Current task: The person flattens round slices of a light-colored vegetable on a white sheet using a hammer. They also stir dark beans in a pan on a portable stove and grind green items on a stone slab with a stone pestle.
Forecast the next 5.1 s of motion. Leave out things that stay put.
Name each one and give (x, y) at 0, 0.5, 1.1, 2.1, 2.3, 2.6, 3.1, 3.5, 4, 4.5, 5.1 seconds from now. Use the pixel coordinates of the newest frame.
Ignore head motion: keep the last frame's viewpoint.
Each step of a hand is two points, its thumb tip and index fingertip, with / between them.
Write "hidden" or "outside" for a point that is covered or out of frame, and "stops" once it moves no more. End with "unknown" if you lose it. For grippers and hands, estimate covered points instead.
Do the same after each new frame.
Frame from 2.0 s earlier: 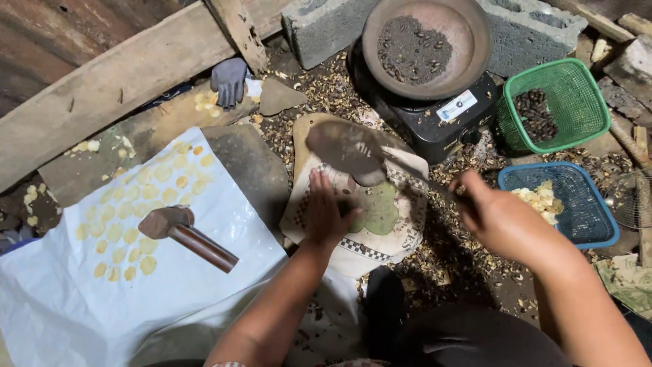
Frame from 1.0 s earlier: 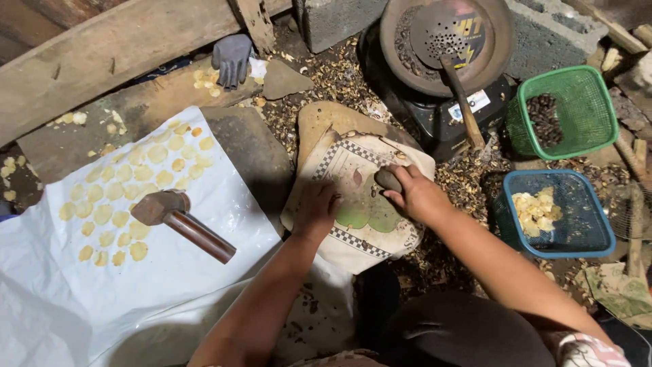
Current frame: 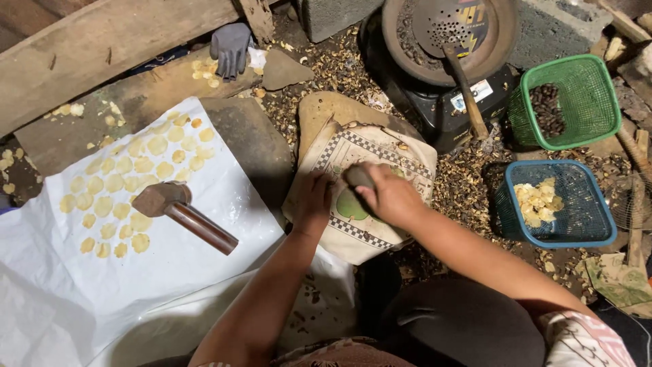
round grey stone pestle: (359, 177) (357, 184) (349, 166) (380, 164) (370, 159) (361, 166) (370, 157) (347, 170) (399, 156) stops
left hand: (333, 187)/(332, 179) (342, 187)/(332, 178) (325, 197)/(324, 194) (354, 178)/(355, 172) (353, 180)/(347, 165) (359, 203)/(341, 164) (358, 206)/(338, 167) (356, 208)/(332, 170) (342, 191)/(341, 187) (338, 180)/(335, 176) (314, 183)/(321, 191)
right hand: (360, 191)/(362, 170) (357, 194)/(359, 170) (349, 174)/(353, 158) (381, 178)/(387, 155) (371, 174)/(377, 152) (363, 176)/(367, 156) (373, 167)/(378, 150) (351, 185)/(354, 166) (368, 178)/(365, 175) (383, 191)/(384, 185) (354, 198)/(352, 193)

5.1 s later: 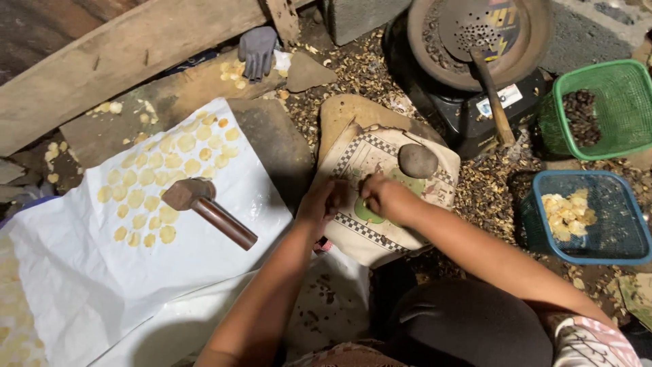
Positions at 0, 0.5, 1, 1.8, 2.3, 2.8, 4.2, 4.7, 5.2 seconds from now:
metal hammer with square head: (206, 208) (206, 208) (203, 205) (265, 184) (252, 166) (245, 156) (224, 160) (218, 166) (223, 168)
left hand: (331, 184)/(338, 192) (323, 190)/(332, 195) (95, 207)/(102, 214) (200, 181)/(199, 179) (180, 181)/(168, 170) (164, 199)/(156, 196) (147, 211)/(146, 205) (191, 194)/(179, 184) (180, 198)/(177, 186)
right hand: (371, 200)/(369, 195) (345, 191)/(340, 167) (200, 220)/(211, 204) (246, 200)/(272, 185) (242, 178)/(264, 163) (230, 167)/(253, 159) (216, 177)/(239, 168) (202, 183)/(230, 177) (213, 184)/(235, 176)

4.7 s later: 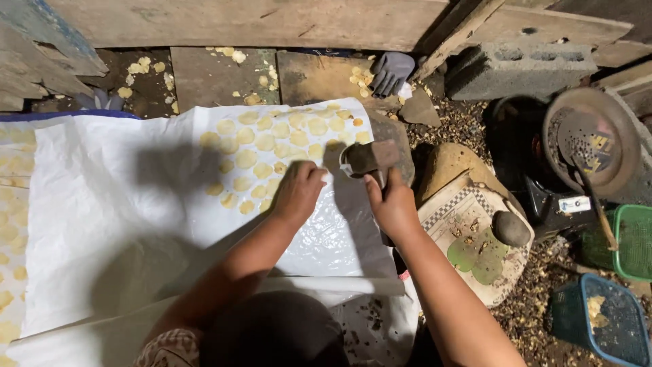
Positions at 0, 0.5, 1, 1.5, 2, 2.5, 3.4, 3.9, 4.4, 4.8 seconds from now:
perforated metal skimmer with wooden handle: (581, 171) (581, 171) (581, 171) (581, 171) (581, 171) (581, 171) (594, 171) (647, 172) outside (583, 171)
metal hammer with square head: (374, 166) (366, 168) (345, 183) (342, 179) (348, 176) (337, 203) (354, 234) stops
left hand: (326, 180)/(324, 167) (319, 181)/(325, 169) (302, 176)/(305, 158) (270, 196)/(259, 173) (277, 197)/(260, 172) (276, 175)/(257, 146) (256, 259)/(274, 248) (330, 274)/(341, 262) (339, 282)/(346, 267) (341, 283)/(348, 271)
right hand: (364, 178)/(381, 181) (361, 181)/(376, 181) (345, 198)/(363, 195) (340, 189)/(359, 187) (343, 186)/(360, 185) (335, 220)/(351, 212) (599, 219)/(602, 243) (640, 235)/outside (651, 229)/outside (606, 217)/(596, 211)

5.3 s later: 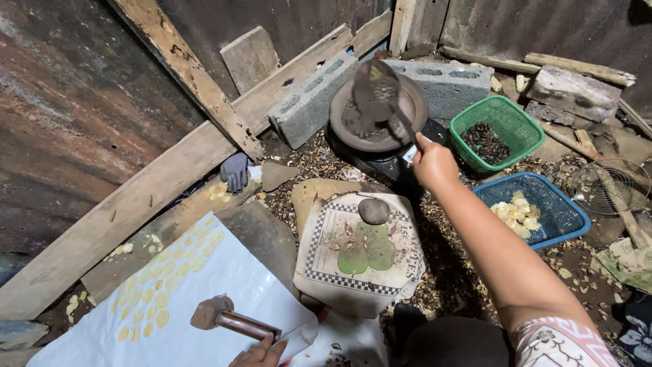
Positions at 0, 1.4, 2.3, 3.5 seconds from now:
perforated metal skimmer with wooden handle: (390, 107) (383, 130) (396, 129) (383, 124)
right hand: (422, 156)/(421, 137) (413, 155)/(416, 156) (432, 158)/(434, 160) (418, 151)/(418, 152)

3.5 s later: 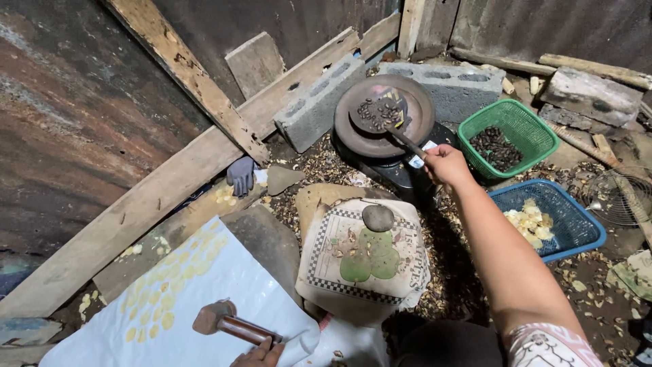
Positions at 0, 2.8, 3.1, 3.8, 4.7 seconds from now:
perforated metal skimmer with wooden handle: (390, 128) (416, 145) stops
round grey stone pestle: (378, 217) (378, 217) (378, 217) (385, 220) (379, 257)
right hand: (426, 157)/(426, 158) (367, 136)/(378, 130) (385, 124)/(384, 121) (386, 233)/(384, 211) (379, 262)/(384, 247)

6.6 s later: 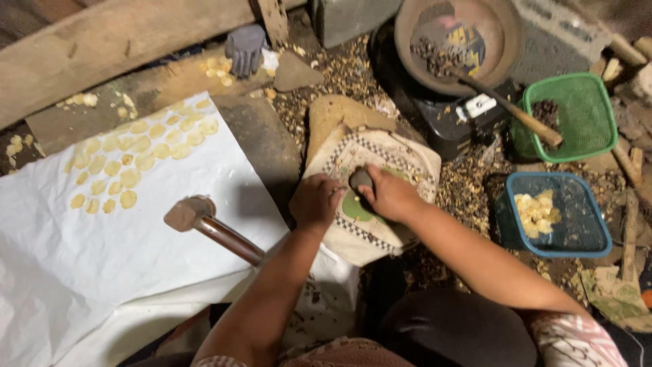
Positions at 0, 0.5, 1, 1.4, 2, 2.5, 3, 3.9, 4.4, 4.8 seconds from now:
round grey stone pestle: (361, 180) (357, 180) (360, 180) (360, 183) (347, 177) (346, 186) (384, 170) stops
left hand: (341, 194)/(338, 187) (334, 194)/(333, 179) (347, 196)/(336, 176) (357, 217)/(327, 177) (357, 221)/(325, 177) (356, 223)/(323, 180) (348, 226)/(323, 184) (346, 204)/(350, 193) (355, 194)/(359, 194) (354, 191)/(353, 192)
right hand: (364, 190)/(366, 172) (362, 192)/(361, 169) (365, 189)/(367, 171) (363, 193)/(367, 175) (351, 187)/(352, 169) (353, 200)/(348, 179) (346, 189)/(347, 190) (384, 198)/(383, 196) (388, 200)/(388, 197) (381, 208)/(378, 207)

